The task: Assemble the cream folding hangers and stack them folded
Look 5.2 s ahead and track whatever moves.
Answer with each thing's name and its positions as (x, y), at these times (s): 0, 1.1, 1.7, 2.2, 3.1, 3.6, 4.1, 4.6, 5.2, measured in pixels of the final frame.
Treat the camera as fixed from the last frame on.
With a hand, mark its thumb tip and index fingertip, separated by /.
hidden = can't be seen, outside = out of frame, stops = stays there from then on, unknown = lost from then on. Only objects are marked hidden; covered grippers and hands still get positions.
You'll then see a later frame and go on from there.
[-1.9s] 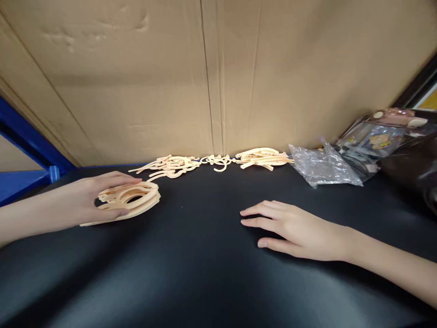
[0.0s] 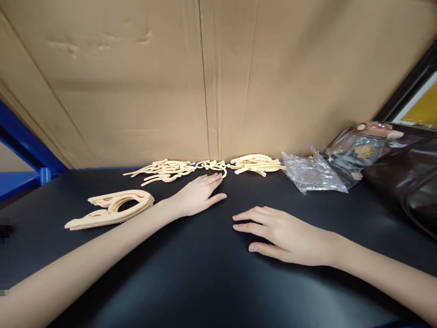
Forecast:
cream hanger hook: hidden (205, 246) (223, 245) (219, 232) stops
left hand: (226, 196)/(224, 178) (209, 215)/(213, 213) (215, 249)/(233, 250) (214, 233)/(228, 225) (207, 202)/(212, 197) (181, 169)/(180, 173) (195, 166)/(191, 166) (191, 167)/(190, 168) (190, 162)/(189, 160)

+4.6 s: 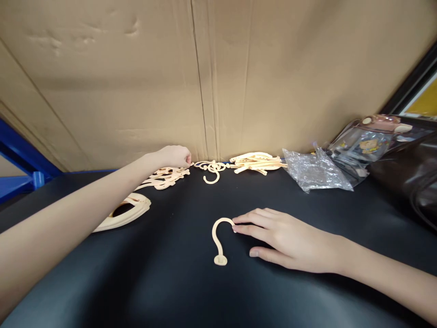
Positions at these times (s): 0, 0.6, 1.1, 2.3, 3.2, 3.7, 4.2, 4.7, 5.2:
flat notched cream hanger piece: (186, 164) (186, 160) (194, 144) (198, 256) stops
cream hanger hook: hidden hidden hidden hidden (151, 160) (210, 160) (216, 169) stops
left hand: (188, 168)/(188, 168) (187, 163)/(186, 161) (192, 133)/(189, 132) (151, 169)/(152, 169) (144, 154)/(148, 156) (209, 155)/(207, 155) unknown

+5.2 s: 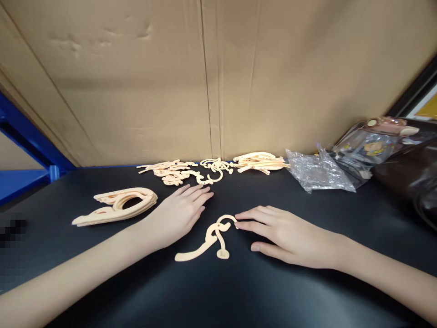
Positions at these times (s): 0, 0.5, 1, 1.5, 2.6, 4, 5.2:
flat notched cream hanger piece: (202, 248) (202, 248) (202, 248) (202, 248) (202, 248) (202, 245) (202, 235)
flat notched cream hanger piece: hidden hidden (178, 173) (204, 199) hidden (194, 218) (195, 216)
left hand: (202, 204)/(214, 194) (194, 170)/(200, 172) (188, 174)/(183, 181) (204, 202)/(201, 207) (206, 248)/(219, 220) (203, 251)/(212, 209) (196, 235)/(198, 238)
right hand: (254, 247)/(234, 228) (255, 248)/(235, 229) (255, 248)/(235, 229) (255, 249)/(236, 228) (278, 170)/(276, 168) (252, 200)/(254, 201) (252, 214)/(249, 213)

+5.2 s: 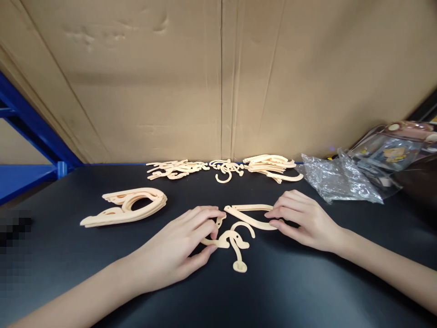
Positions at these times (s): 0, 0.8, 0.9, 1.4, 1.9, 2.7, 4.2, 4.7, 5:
cream hanger hook: (235, 241) (232, 238) (233, 236) (248, 246) (276, 206) (265, 202) (237, 221) stops
flat notched cream hanger piece: (218, 242) (211, 242) (208, 241) (201, 224) (197, 223) stops
flat notched cream hanger piece: (216, 223) (215, 220) (214, 219) (203, 216) (192, 213) stops
curved grooved cream hanger arm: (251, 221) (254, 221) (254, 221) (254, 221) (255, 217) (224, 244) (198, 263) (201, 256) (202, 259)
left hand: (212, 243)/(215, 246) (214, 245)/(229, 237) (214, 242)/(226, 234) (206, 224)/(215, 222) (229, 228)/(246, 217) (242, 244)/(247, 247) (227, 254)/(217, 258) (227, 248)/(220, 253) (229, 254)/(219, 259)
right hand: (273, 222)/(268, 220) outside/(239, 276) (268, 316)/(246, 274) (265, 253)/(262, 247) (296, 204)/(294, 212) (278, 217)/(265, 191) (246, 236)/(228, 228) (244, 244)/(228, 237) (239, 246)/(236, 237)

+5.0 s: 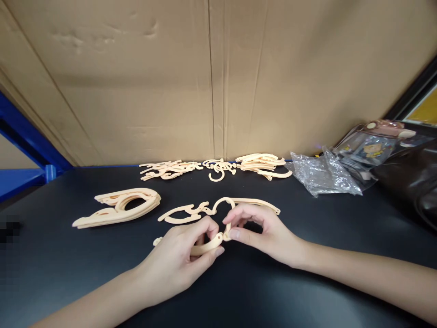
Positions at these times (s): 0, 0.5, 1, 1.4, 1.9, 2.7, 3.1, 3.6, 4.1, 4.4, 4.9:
cream hanger hook: (229, 212) (230, 210) (229, 212) (230, 214) (231, 216) (230, 223) (231, 222) (232, 223) stops
left hand: (218, 245)/(209, 250) (219, 252)/(210, 255) (219, 252)/(212, 254) (219, 252)/(209, 254) (219, 250)/(208, 252) (219, 254)/(211, 256) stops
right hand: (226, 236)/(224, 228) (227, 244)/(224, 227) (225, 235)/(225, 236) (228, 244)/(224, 232) (228, 243)/(222, 228) (226, 250)/(225, 241) (226, 250)/(227, 239) (224, 251)/(228, 239) (225, 249)/(228, 244) stops

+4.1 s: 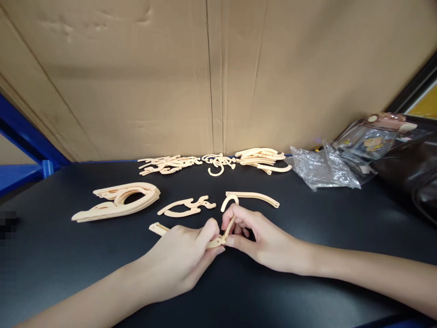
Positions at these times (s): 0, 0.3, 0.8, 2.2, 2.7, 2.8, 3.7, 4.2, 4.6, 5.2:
cream hanger hook: (233, 214) (233, 214) (233, 214) (234, 202) (233, 204) stops
curved grooved cream hanger arm: (188, 241) (188, 241) (189, 240) (193, 233) (192, 229) (192, 229) (193, 229) (195, 220) (195, 220) (197, 231)
left hand: (218, 246)/(212, 250) (216, 245)/(211, 250) (217, 245)/(211, 250) (214, 236)/(211, 238) (214, 234)/(210, 236) (214, 234)/(210, 237) (214, 235)/(212, 238) (209, 232)/(214, 236) (211, 227)/(215, 229) (216, 231)/(224, 224)
right hand: (224, 240)/(227, 235) (226, 239)/(226, 235) (226, 238)/(228, 235) (224, 226)/(226, 227) (222, 231)/(225, 229) (222, 231)/(225, 231) (223, 234)/(225, 234) (223, 234)/(226, 233) (223, 232)/(228, 232) (221, 233)/(224, 230)

